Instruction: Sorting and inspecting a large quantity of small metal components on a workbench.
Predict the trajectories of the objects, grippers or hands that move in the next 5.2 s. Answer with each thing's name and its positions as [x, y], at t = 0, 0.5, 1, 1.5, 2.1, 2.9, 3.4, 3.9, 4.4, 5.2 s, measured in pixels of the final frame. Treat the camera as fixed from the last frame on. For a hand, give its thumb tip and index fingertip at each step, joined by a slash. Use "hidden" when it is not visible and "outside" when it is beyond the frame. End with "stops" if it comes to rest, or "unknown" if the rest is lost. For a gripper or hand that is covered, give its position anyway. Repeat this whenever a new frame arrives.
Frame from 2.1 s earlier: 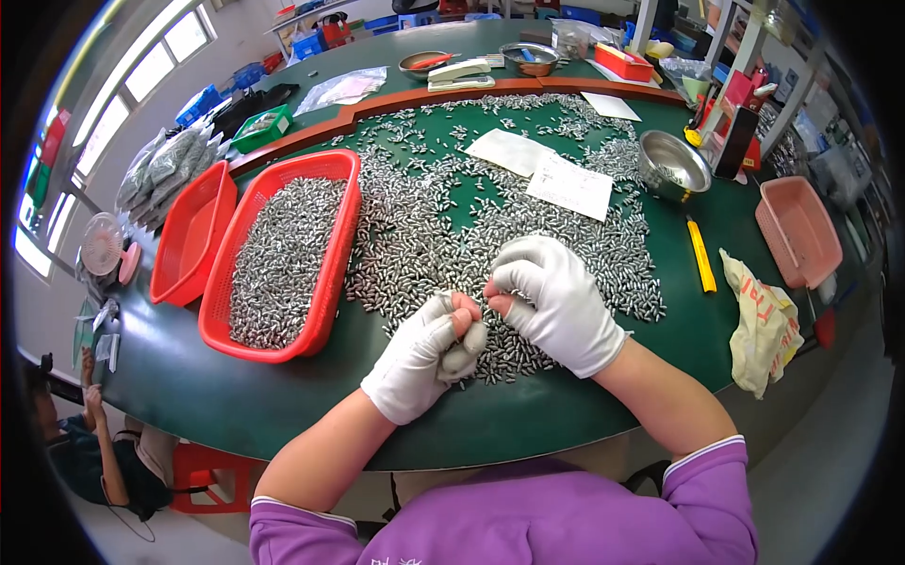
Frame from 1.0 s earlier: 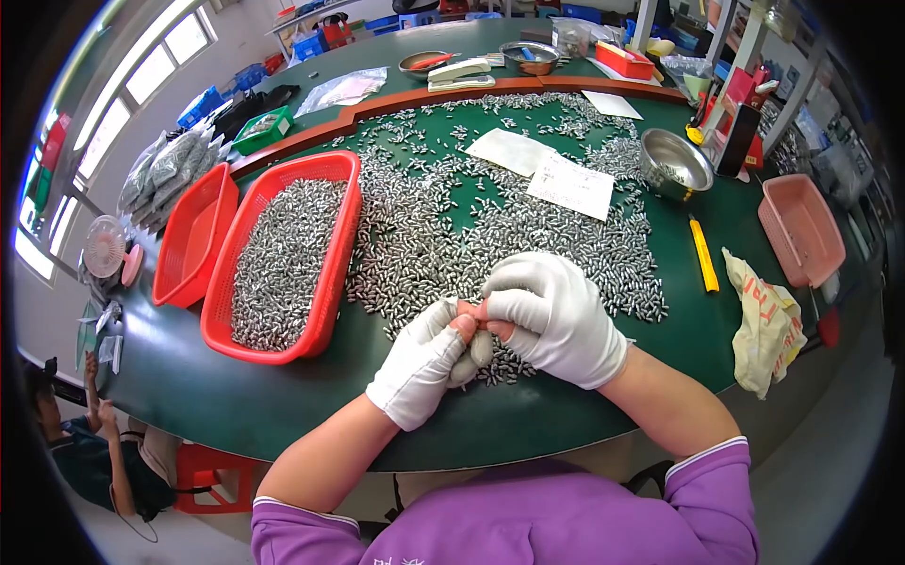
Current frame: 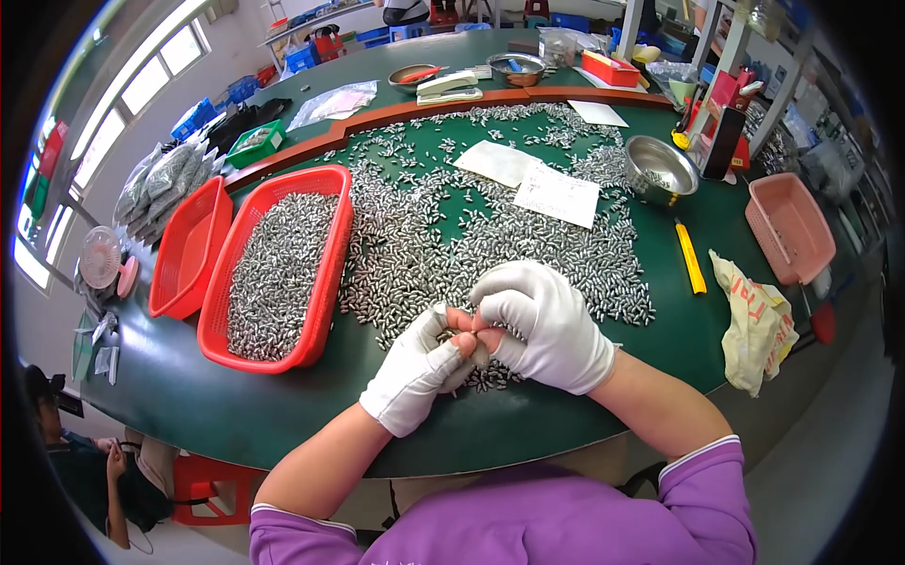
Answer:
yellow utility knife: [690, 257] [690, 257] [688, 244] [552, 458] [465, 446] [459, 445] [689, 247] [690, 273] stops
left hand: [469, 335]/[473, 331] [447, 311]/[457, 319] [464, 374]/[463, 370] [435, 439]/[432, 431] [431, 440]/[423, 438] [435, 442]/[425, 436] [446, 331]/[441, 339] [458, 314]/[457, 324] [453, 331]/[463, 337] [432, 301]/[451, 319]
right hand: [485, 335]/[489, 316] [597, 220]/[599, 190] [689, 254]/[696, 247] [557, 481]/[553, 427] [508, 490]/[477, 439] [505, 489]/[471, 439] [695, 292]/[692, 249] [489, 329]/[478, 302] [469, 343]/[466, 320] [484, 310]/[477, 294]

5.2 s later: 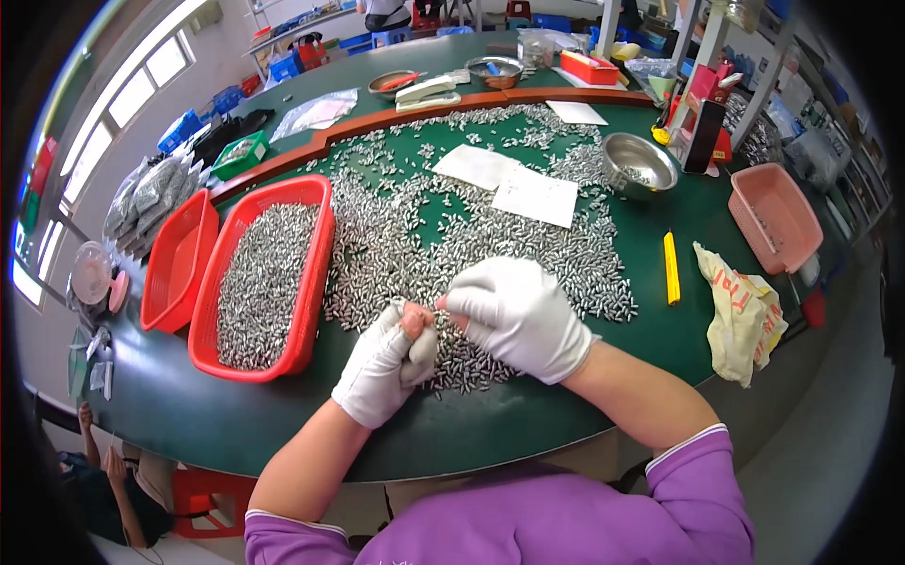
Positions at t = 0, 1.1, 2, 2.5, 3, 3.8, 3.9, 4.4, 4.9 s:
left hand: [408, 308]/[428, 325] [389, 298]/[412, 303] [428, 323]/[439, 329] [424, 322]/[437, 330] [403, 311]/[426, 308] stops
right hand: [460, 314]/[452, 299] [464, 320]/[462, 308] [455, 320]/[450, 306] [464, 307]/[457, 294] [475, 312]/[468, 300] [473, 320]/[473, 307] [475, 318]/[475, 306] [474, 316]/[473, 309] [471, 319]/[469, 310]

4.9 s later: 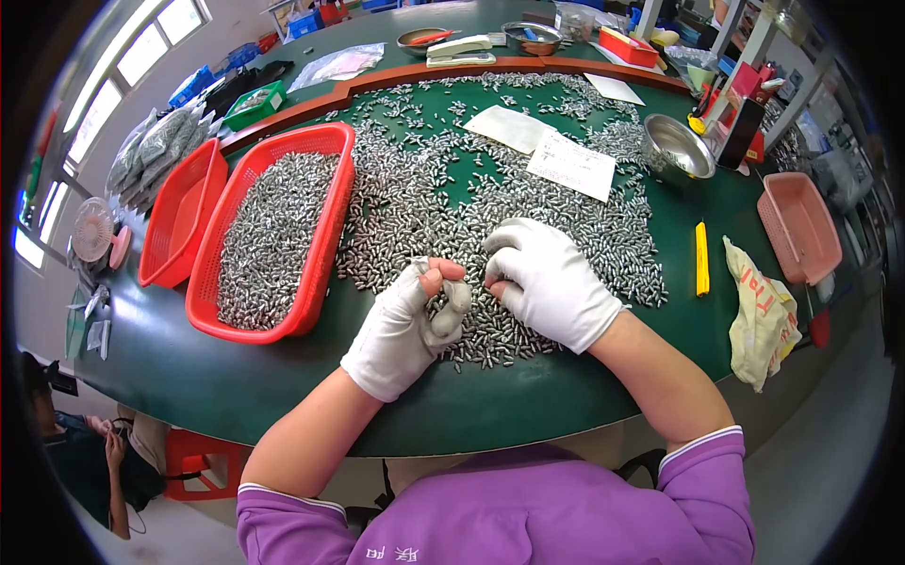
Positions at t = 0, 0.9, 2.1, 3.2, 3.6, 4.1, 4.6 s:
left hand: [432, 271]/[454, 273] [463, 291]/[468, 294] [469, 300]/[468, 292] [449, 283]/[453, 279] stops
right hand: [499, 287]/[497, 276] [485, 293]/[480, 273] [530, 216]/[542, 205] [515, 263]/[511, 248] [517, 266]/[518, 254] [503, 289]/[498, 280] [508, 291]/[500, 281]

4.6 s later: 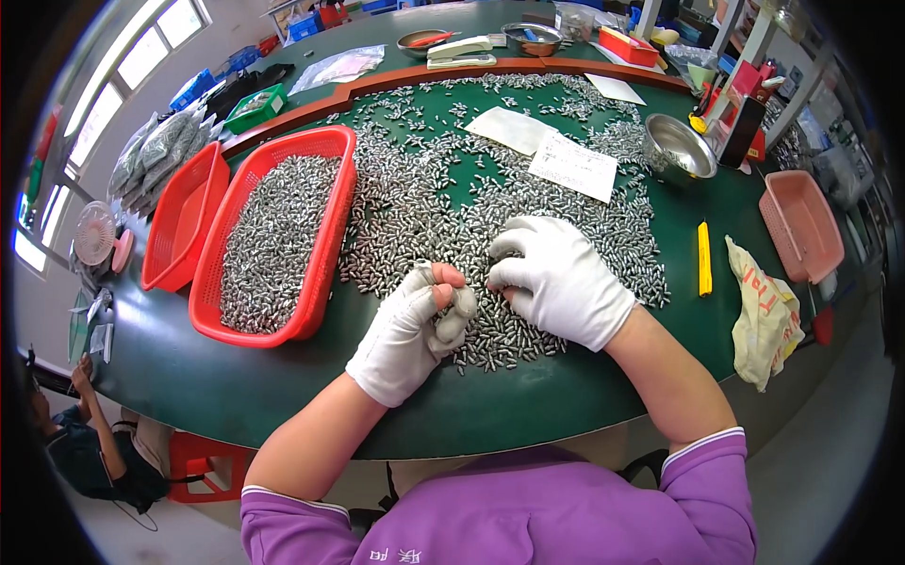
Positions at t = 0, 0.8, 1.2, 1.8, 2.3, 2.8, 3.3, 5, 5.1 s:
left hand: [445, 285]/[455, 279] [447, 288]/[458, 286] [478, 301]/[482, 304] [470, 296]/[475, 300] [447, 282]/[462, 288] [441, 281]/[460, 279] [464, 295]/[467, 297] [435, 278]/[455, 278] [434, 278]/[453, 277]
right hand: [511, 292]/[504, 282] [501, 295]/[502, 279] [488, 310]/[489, 288] [490, 306]/[491, 285] [511, 286]/[508, 275] [499, 305]/[499, 292] [488, 292]/[493, 281] [497, 306]/[493, 291] [492, 304]/[489, 291]

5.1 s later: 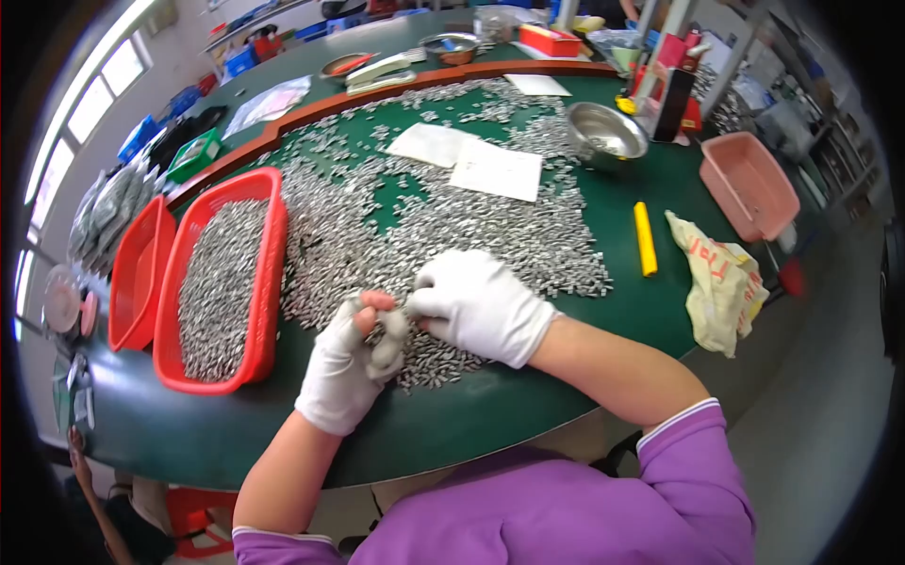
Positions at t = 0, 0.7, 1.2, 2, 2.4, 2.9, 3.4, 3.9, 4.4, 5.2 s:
left hand: [362, 307]/[384, 303] [387, 326]/[393, 322] [392, 330]/[388, 322] [380, 323]/[383, 325] [385, 315]/[398, 318] [391, 318]/[396, 320] [385, 314]/[395, 320] [377, 309]/[394, 317] stops
right hand: [429, 322]/[423, 310] [400, 333]/[406, 312] [394, 337]/[398, 317] [396, 332]/[395, 311] [411, 318]/[406, 302] [416, 307]/[413, 292] [415, 316]/[411, 299] [448, 272]/[436, 256] [438, 279]/[440, 269] [426, 278]/[427, 266]

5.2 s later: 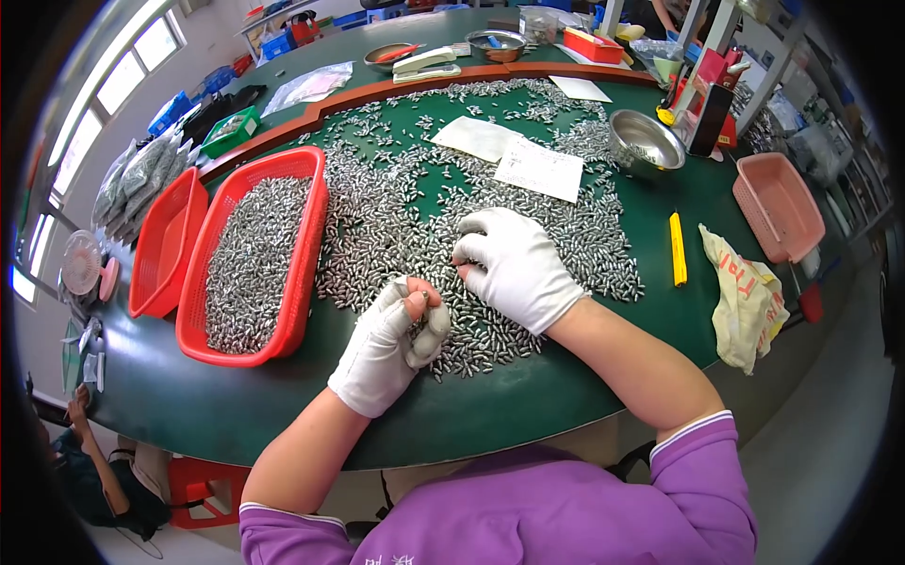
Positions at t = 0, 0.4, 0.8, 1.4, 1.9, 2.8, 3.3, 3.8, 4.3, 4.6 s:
left hand: [420, 293]/[431, 300] [423, 299]/[430, 303] [437, 320]/[443, 312] [431, 311]/[430, 310] [437, 309]/[438, 306] [427, 298]/[439, 307] [418, 294]/[436, 305] [423, 297]/[434, 304] [433, 308]/[431, 305] [430, 302]/[431, 303]
right hand: [466, 268]/[468, 257] [467, 268]/[471, 253] [450, 299]/[462, 280] [446, 315]/[444, 297] [453, 313]/[444, 294] [451, 311]/[448, 291] [462, 290]/[458, 276] unknown

